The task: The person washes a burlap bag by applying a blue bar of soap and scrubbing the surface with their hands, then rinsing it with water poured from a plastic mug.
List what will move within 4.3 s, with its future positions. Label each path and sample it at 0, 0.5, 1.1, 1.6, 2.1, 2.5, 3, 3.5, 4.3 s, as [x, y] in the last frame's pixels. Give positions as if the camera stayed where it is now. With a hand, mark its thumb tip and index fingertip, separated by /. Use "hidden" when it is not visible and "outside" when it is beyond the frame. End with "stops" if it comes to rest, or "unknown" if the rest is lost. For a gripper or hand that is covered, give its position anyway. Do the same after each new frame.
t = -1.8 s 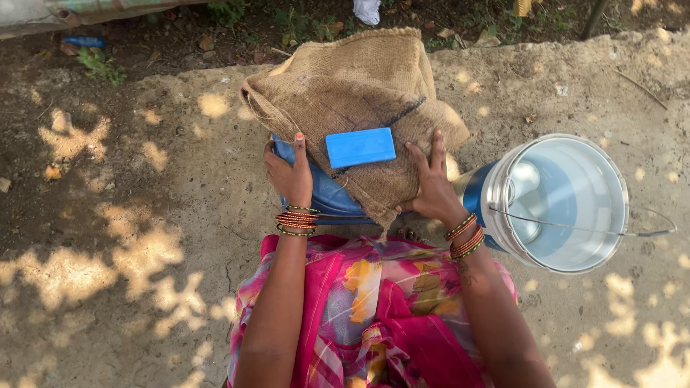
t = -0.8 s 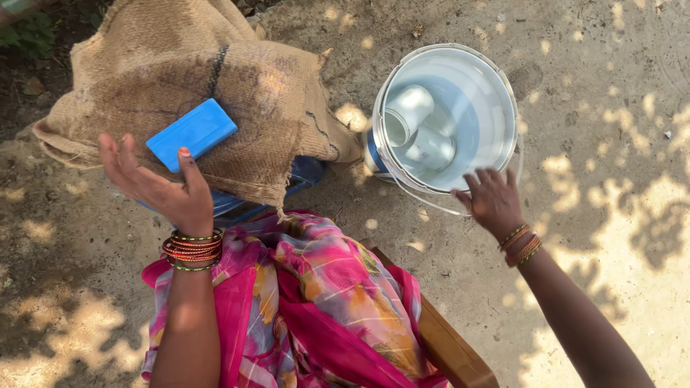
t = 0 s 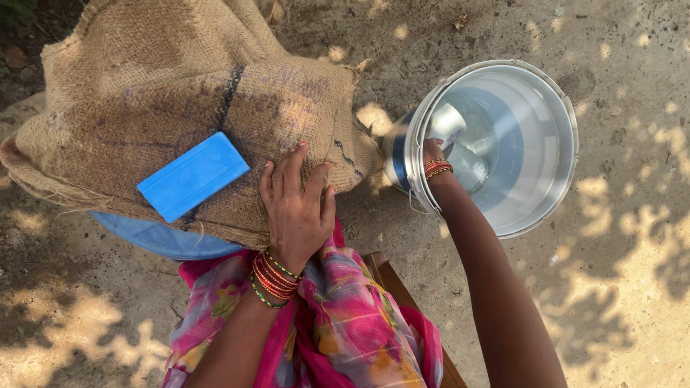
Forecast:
blue soap bar: [193, 177] [193, 177] [193, 177] [230, 193] [333, 181] [486, 243] outside outside hidden
white plastic mug: [444, 126] [443, 140] [298, 342] [46, 248] [34, 237] [96, 219] [114, 208] [117, 202] [43, 264]
left hand: [331, 187]/[325, 163] [287, 184]/[286, 164] [225, 181]/[243, 154] [40, 246]/[103, 167] outside/[86, 186] [3, 253]/[102, 178] [23, 202]/[111, 150] [41, 197]/[121, 141] [38, 243]/[56, 173]
right hand: [415, 148]/[413, 139] [455, 162]/[469, 145] [416, 206]/[447, 198] [215, 215]/[191, 142] [319, 211]/[346, 165] [474, 237]/[501, 227] outside outside [295, 141]/[272, 141]

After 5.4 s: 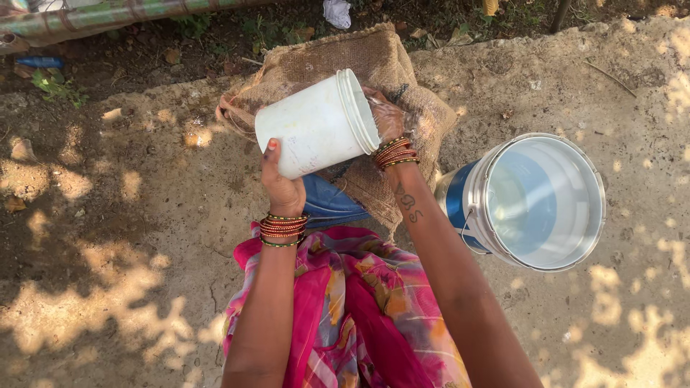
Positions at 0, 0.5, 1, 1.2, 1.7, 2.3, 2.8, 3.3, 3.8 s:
blue soap bar: hidden hidden outside outside outside [446, 226] [442, 261] [413, 260] [416, 247]
white plastic mug: [317, 125] [313, 118] [323, 133] [329, 141] [326, 140] [358, 153] [347, 155] [366, 179] [376, 127]
left hand: [272, 144]/[270, 119] [248, 146]/[274, 120] [273, 153]/[300, 123] [276, 158]/[309, 132] [268, 160]/[305, 134] [301, 165]/[339, 149] [300, 172]/[327, 146] [317, 169]/[339, 158] [343, 141]/[312, 106]
right hand: [365, 93]/[362, 92] [385, 130]/[377, 120] [386, 152]/[398, 117] [507, 209]/[511, 179] outside [434, 242]/[447, 179] [426, 249]/[429, 245] [413, 244]/[417, 240] [447, 142]/[430, 150]

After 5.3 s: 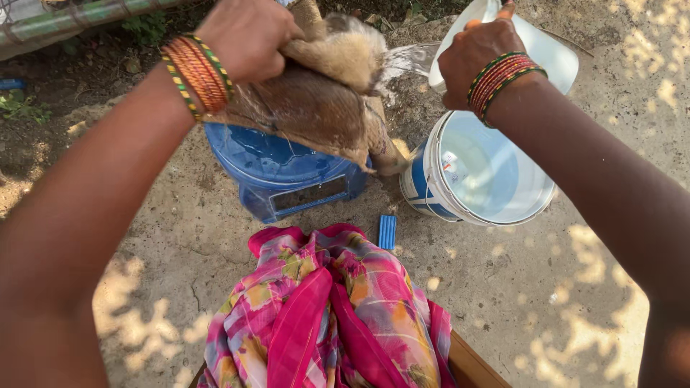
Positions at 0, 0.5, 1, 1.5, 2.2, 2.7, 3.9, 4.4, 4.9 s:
burlap bag: [313, 92] [282, 101] [265, 124] [265, 124] [282, 106] stops
white plastic mug: [512, 54] [489, 148] [470, 177] [470, 174] [472, 139] [408, 78] [420, 142] stops
left hand: [265, 48]/[299, 34] [168, 195]/[179, 172] [285, 132]/[252, 97] [316, 161]/[322, 147] [341, 114]/[318, 82] [312, 98]/[294, 58] [285, 131]/[263, 102] [274, 131]/[258, 108] [255, 149]/[240, 126]
right hand: [457, 96]/[473, 76] [481, 172]/[491, 163] [454, 196]/[456, 193] [427, 181]/[432, 175] [464, 163]/[476, 155] [365, 137]/[378, 120] [299, 117]/[302, 86] [272, 96]/[276, 66] [390, 244]/[389, 229]

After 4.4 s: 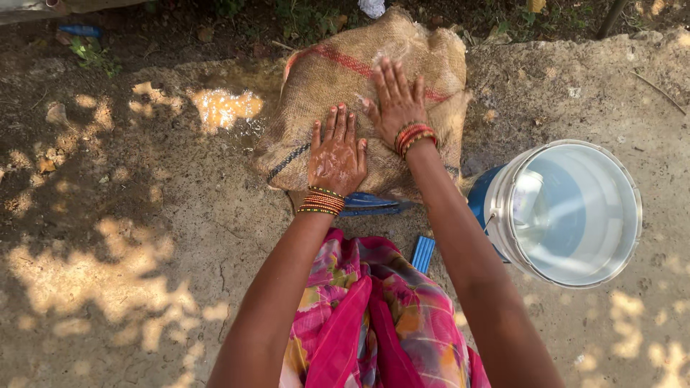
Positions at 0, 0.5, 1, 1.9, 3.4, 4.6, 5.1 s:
blue soap bar: [423, 254] [423, 254] [429, 242] [397, 123] [425, 85] [286, 125] [374, 117]
left hand: [364, 138]/[350, 109] [341, 153]/[329, 125] [343, 176]/[326, 157] [375, 165]/[367, 158] [375, 171]/[369, 166] [259, 142]/[270, 145] [270, 137]/[285, 158]
right hand: [367, 98]/[377, 65] [435, 266]/[436, 250] [405, 259]/[423, 244] [382, 153]/[378, 116] [411, 105]/[415, 74] [281, 147]/[268, 122] [362, 138]/[364, 107]

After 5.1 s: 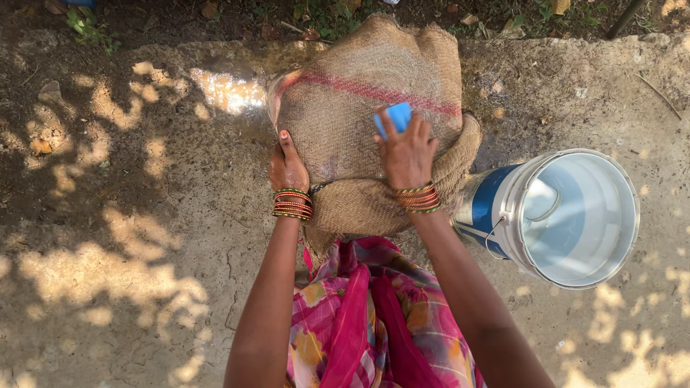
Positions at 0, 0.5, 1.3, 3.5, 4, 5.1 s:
blue soap bar: [396, 122] [432, 63] [431, 94] [464, 326] stops
left hand: [283, 132]/[293, 152] [280, 134]/[284, 147] [285, 132]/[288, 145] [348, 176]/[345, 174] [362, 132]/[360, 126] [107, 81]/[112, 85]
right hand: [376, 138]/[381, 107] [410, 72]/[420, 42] [412, 103]/[414, 74] [446, 299]/[440, 296] [501, 231]/[502, 236] [389, 159]/[376, 136]

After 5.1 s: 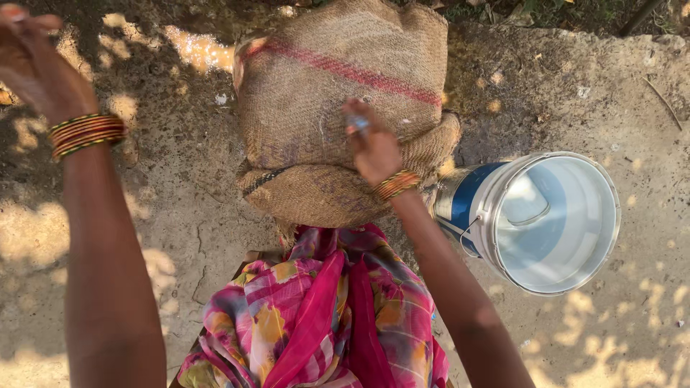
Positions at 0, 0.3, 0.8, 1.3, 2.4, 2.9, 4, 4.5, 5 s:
left hand: [10, 5]/[25, 14] [56, 148]/[15, 134] [315, 98]/[284, 67] [365, 39]/outside [291, 49]/[294, 36] [295, 51]/[297, 40] [313, 61]/[291, 36] [320, 54]/[298, 38] [320, 56]/[295, 35]
right hand: [357, 133]/[345, 106] [349, 59]/[374, 24] [293, 133]/[285, 90] [389, 108]/[410, 72] [326, 174]/[327, 134] [305, 172]/[308, 135] [322, 33]/[328, 5] [376, 166]/[401, 130] [341, 155]/[361, 118]

